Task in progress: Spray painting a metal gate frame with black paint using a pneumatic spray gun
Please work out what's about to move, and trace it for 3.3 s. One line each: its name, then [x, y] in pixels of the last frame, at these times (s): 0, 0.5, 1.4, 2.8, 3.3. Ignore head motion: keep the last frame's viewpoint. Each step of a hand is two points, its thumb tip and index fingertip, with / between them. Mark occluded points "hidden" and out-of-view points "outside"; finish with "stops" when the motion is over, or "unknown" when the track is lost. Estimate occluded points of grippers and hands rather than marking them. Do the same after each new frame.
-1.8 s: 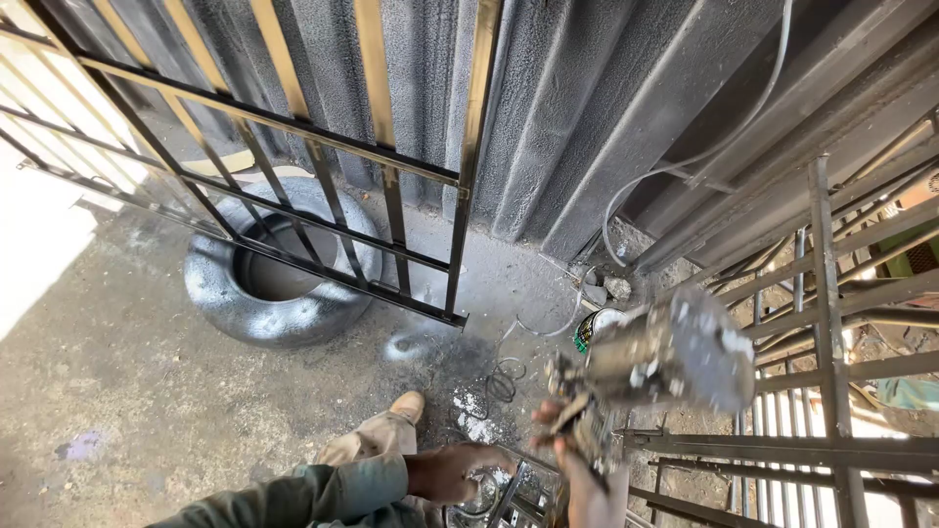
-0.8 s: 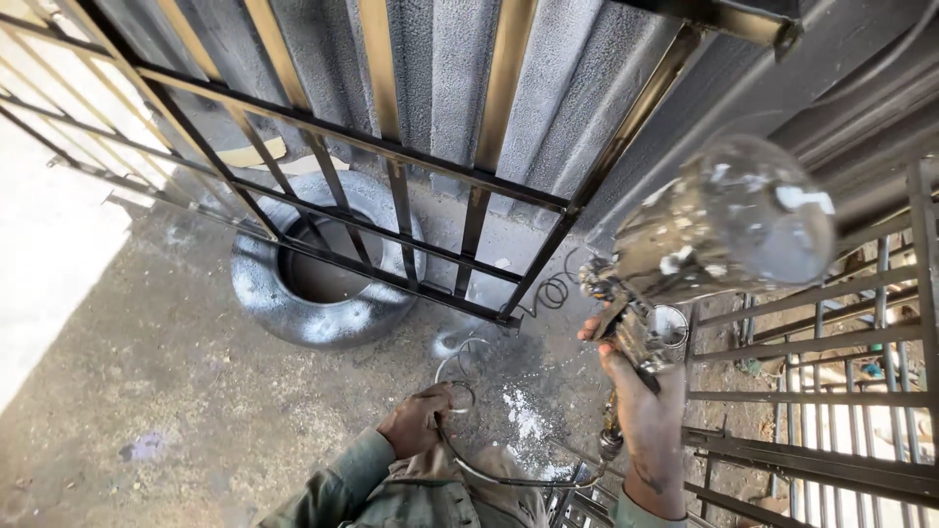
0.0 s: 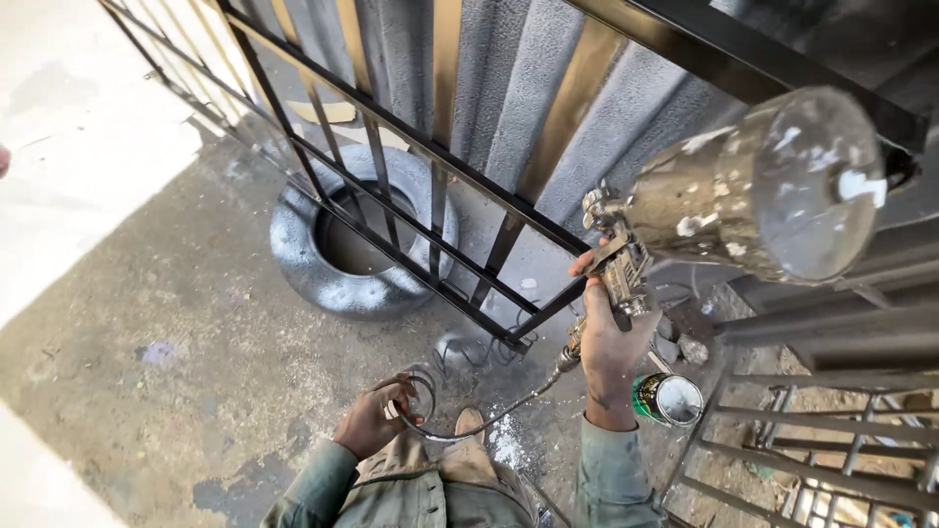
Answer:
metal spray gun with paint cup: [682, 220] [616, 250] [580, 255] outside outside
coiled gray air hose: [425, 431] [430, 448] [416, 462] [600, 441] [605, 456]
left hand: [423, 420]/[402, 414] [431, 432]/[412, 425] [414, 429]/[408, 417] [599, 453]/[605, 445] [603, 446]/[606, 444]
right hand: [596, 284]/[591, 262] [576, 316]/[563, 306] [542, 335]/[528, 322] outside outside

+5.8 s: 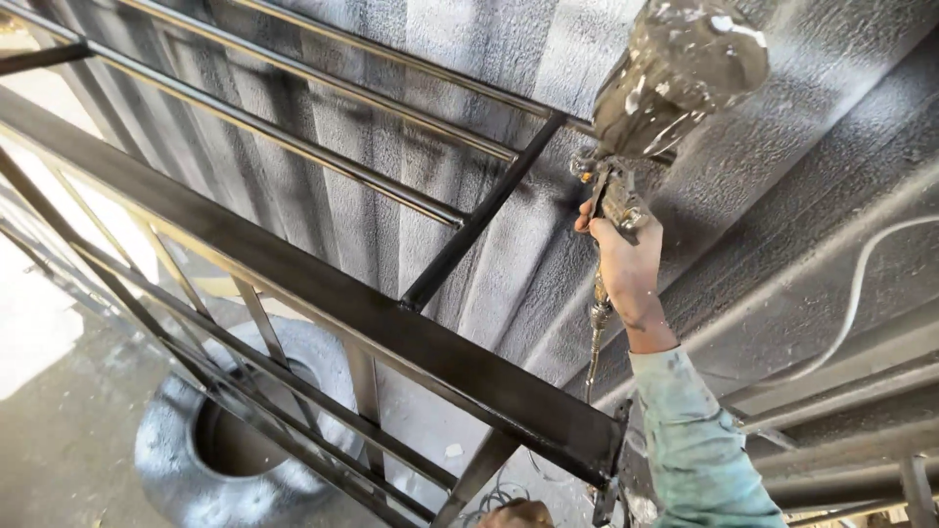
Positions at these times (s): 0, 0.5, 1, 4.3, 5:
metal spray gun with paint cup: [646, 125] [697, 157] [762, 179] hidden [580, 245]
coiled gray air hose: hidden hidden [651, 481] [144, 478] [154, 396]
right hand: [592, 217]/[588, 199] [635, 245]/[635, 229] [689, 271]/[688, 248] unknown

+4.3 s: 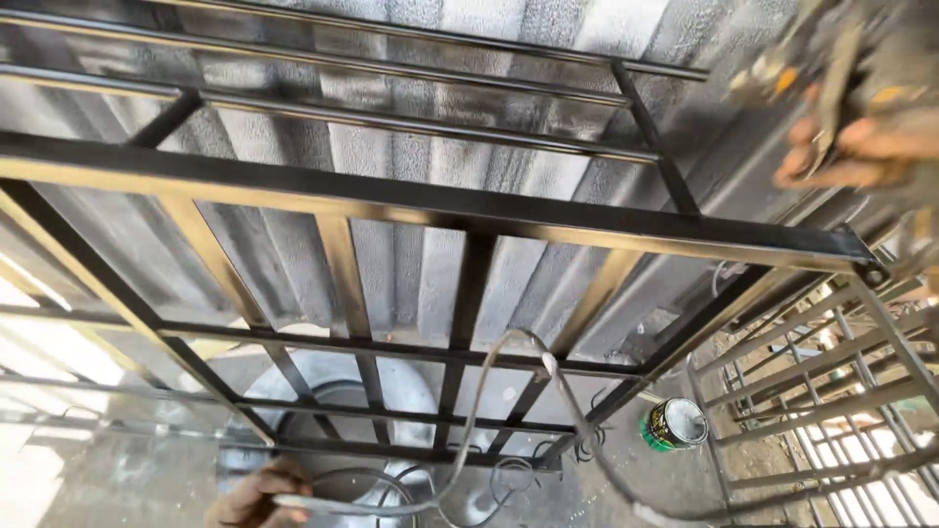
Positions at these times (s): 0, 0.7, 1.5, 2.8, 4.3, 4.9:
metal spray gun with paint cup: hidden [753, 154] [331, 65] [625, 115] [413, 2] outside
coiled gray air hose: [448, 484] [458, 404] [273, 445] [336, 454] [293, 436] [261, 441]
left hand: [294, 517]/[292, 495] [333, 431]/[338, 421] [195, 437]/[195, 428] [266, 433]/[264, 419] [200, 453]/[201, 441] [167, 468]/[170, 458]

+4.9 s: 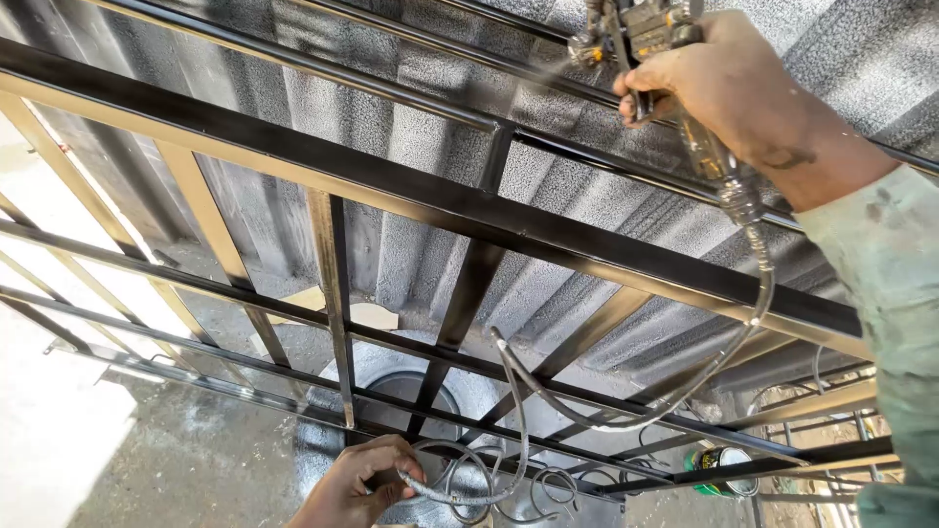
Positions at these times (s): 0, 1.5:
metal spray gun with paint cup: [638, 32] [916, 71]
coiled gray air hose: [511, 484] [596, 486]
left hand: [412, 492]/[424, 485] [474, 495]/[474, 486]
right hand: [624, 80]/[617, 88] [887, 99]/[892, 109]

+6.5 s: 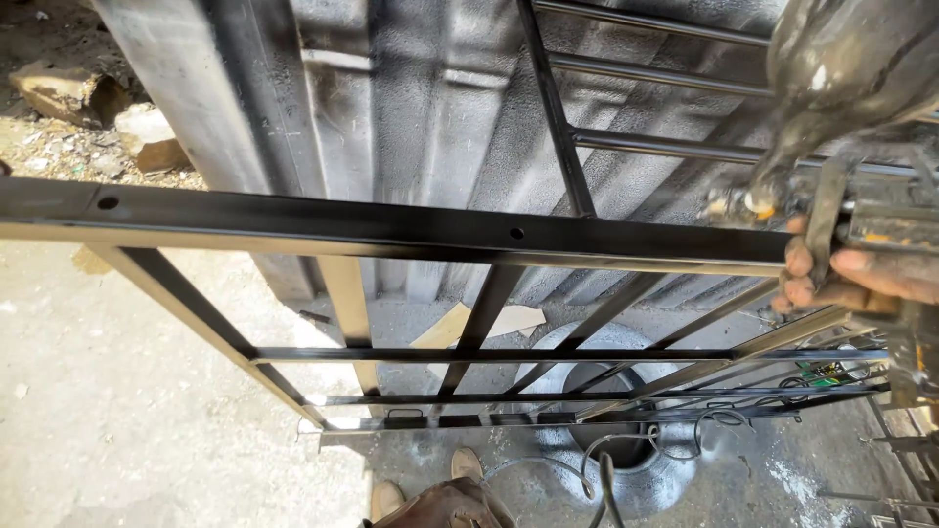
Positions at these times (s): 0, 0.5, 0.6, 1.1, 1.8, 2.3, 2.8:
metal spray gun with paint cup: [836, 161] [795, 282] [784, 332] [722, 520] [724, 513] [629, 451] [594, 473]
coiled gray air hose: hidden outside [564, 512] outside outside outside outside
right hand: [837, 246]/[787, 213] [828, 349]/[795, 300] [812, 437]/[778, 364] outside outside [563, 497]/[564, 485] [531, 511]/[529, 495]

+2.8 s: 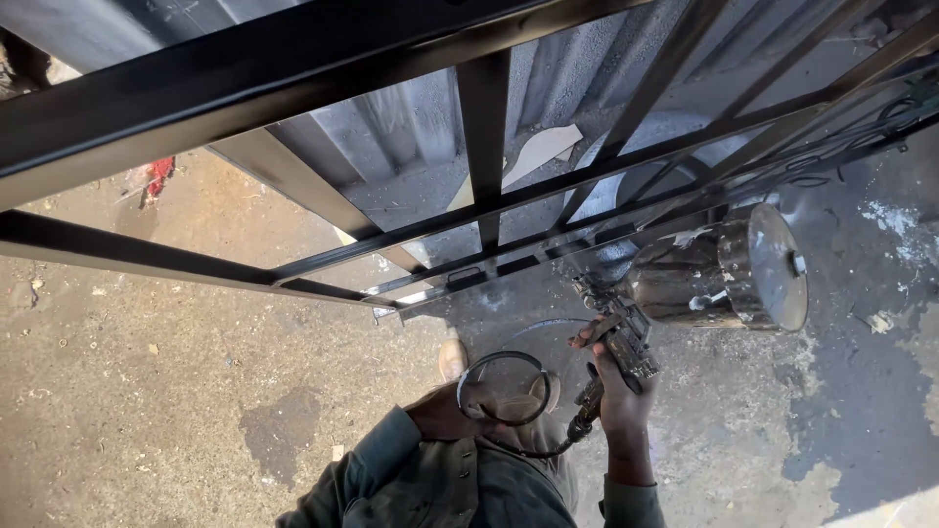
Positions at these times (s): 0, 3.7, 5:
metal spray gun with paint cup: [660, 293] [636, 258] [759, 232]
coiled gray air hose: [499, 419] [582, 318] [561, 308]
left hand: [502, 430]/[500, 422] [575, 355]/[567, 338] [554, 332]/[545, 334]
right hand: [597, 347]/[593, 332] [613, 300]/[610, 289] [722, 246]/[737, 246]

